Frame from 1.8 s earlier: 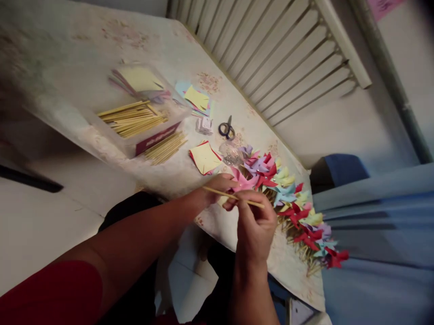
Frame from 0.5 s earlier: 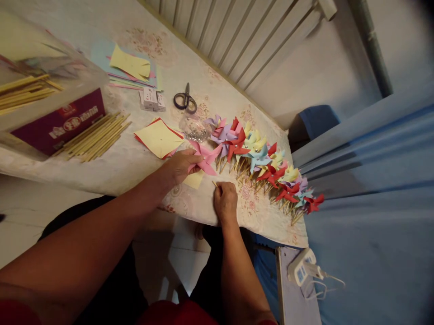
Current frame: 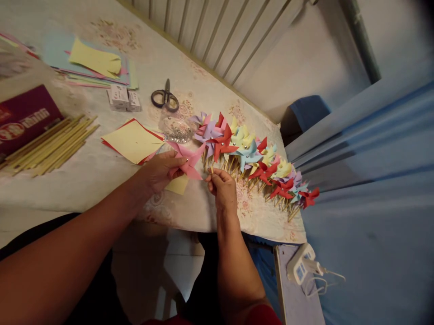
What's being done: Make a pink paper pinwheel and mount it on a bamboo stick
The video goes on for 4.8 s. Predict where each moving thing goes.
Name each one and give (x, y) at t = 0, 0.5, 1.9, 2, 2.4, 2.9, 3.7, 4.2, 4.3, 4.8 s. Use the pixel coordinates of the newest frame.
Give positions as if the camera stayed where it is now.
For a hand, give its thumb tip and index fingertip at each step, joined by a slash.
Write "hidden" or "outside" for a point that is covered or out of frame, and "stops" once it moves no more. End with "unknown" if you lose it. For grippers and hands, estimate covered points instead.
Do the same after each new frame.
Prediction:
pink paper pinwheel: (189, 160) (197, 161) stops
left hand: (189, 161)/(183, 160) (199, 164)/(191, 164) (197, 165)/(189, 164) stops

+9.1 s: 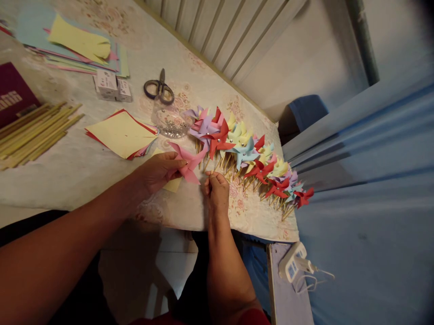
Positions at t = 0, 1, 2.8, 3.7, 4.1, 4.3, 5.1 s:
pink paper pinwheel: (190, 161) (189, 160) (180, 159) (184, 159) (196, 163) stops
bamboo stick: (209, 175) (208, 175) (212, 187) (205, 177) (214, 176) stops
left hand: (189, 164)/(184, 166) (188, 163)/(183, 162) (181, 160)/(175, 158) (183, 160)/(175, 160) (195, 165)/(189, 166) stops
right hand: (211, 174)/(207, 174) (209, 174)/(206, 172) (218, 192)/(221, 191) (206, 182)/(201, 179) (215, 177)/(212, 178) stops

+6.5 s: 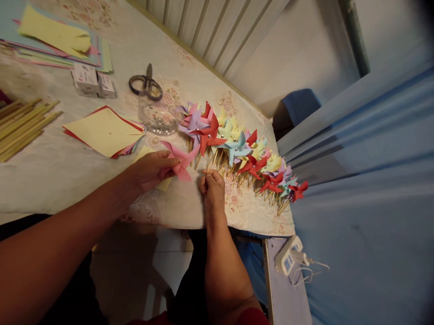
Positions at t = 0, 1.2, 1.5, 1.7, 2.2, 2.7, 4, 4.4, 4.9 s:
pink paper pinwheel: (182, 160) (175, 155) (173, 155) (172, 154) (174, 157) (186, 169) (207, 276) outside hidden
bamboo stick: (206, 170) (202, 181) (196, 183) (193, 181) (193, 175) (197, 176) (207, 243) outside hidden
left hand: (182, 162)/(176, 163) (174, 158)/(165, 156) (172, 157)/(164, 156) (172, 156)/(162, 156) (173, 158)/(164, 158) (185, 169)/(183, 170) (210, 283)/(196, 260) outside unknown
right hand: (207, 173)/(204, 172) (211, 184)/(212, 184) (201, 184)/(197, 180) (198, 183)/(190, 180) (193, 178)/(193, 179) (197, 176)/(198, 176) (203, 255)/(206, 239) outside unknown

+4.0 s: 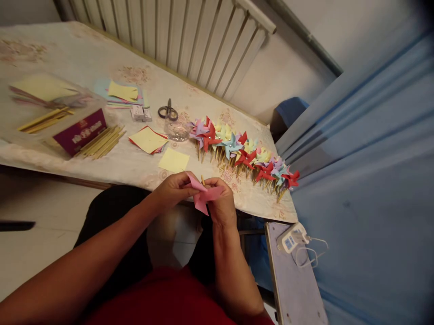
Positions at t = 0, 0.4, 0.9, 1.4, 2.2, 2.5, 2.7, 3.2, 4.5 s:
pink paper pinwheel: (203, 193) (203, 217) (199, 251) (204, 261) (197, 262) (196, 257) (198, 244) (195, 255) (186, 203)
bamboo stick: (204, 184) (205, 203) (204, 227) (207, 235) (204, 243) (202, 242) (202, 241) (198, 247) (201, 220)
left hand: (203, 191)/(198, 189) (205, 214)/(198, 213) (203, 247)/(198, 245) (206, 252)/(203, 253) (199, 261)/(199, 257) (197, 255)/(195, 248) (189, 234)/(191, 218) (188, 245)/(192, 246) (188, 205)/(181, 199)
right hand: (202, 188)/(204, 184) (204, 207)/(206, 202) (203, 230)/(204, 225) (204, 240)/(207, 235) (203, 247)/(206, 245) (200, 247)/(202, 243) (200, 244)/(201, 242) (196, 250)/(195, 253) (206, 227)/(203, 226)

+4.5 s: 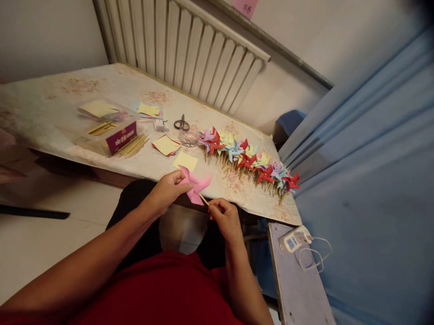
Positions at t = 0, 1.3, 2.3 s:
pink paper pinwheel: (195, 186) (219, 183) (226, 177)
bamboo stick: (205, 201) (220, 200) (222, 193)
left hand: (196, 186)/(191, 183) (176, 177)/(174, 179) (170, 162)/(165, 163)
right hand: (209, 206)/(207, 207) (220, 203)/(218, 205) (223, 195)/(221, 197)

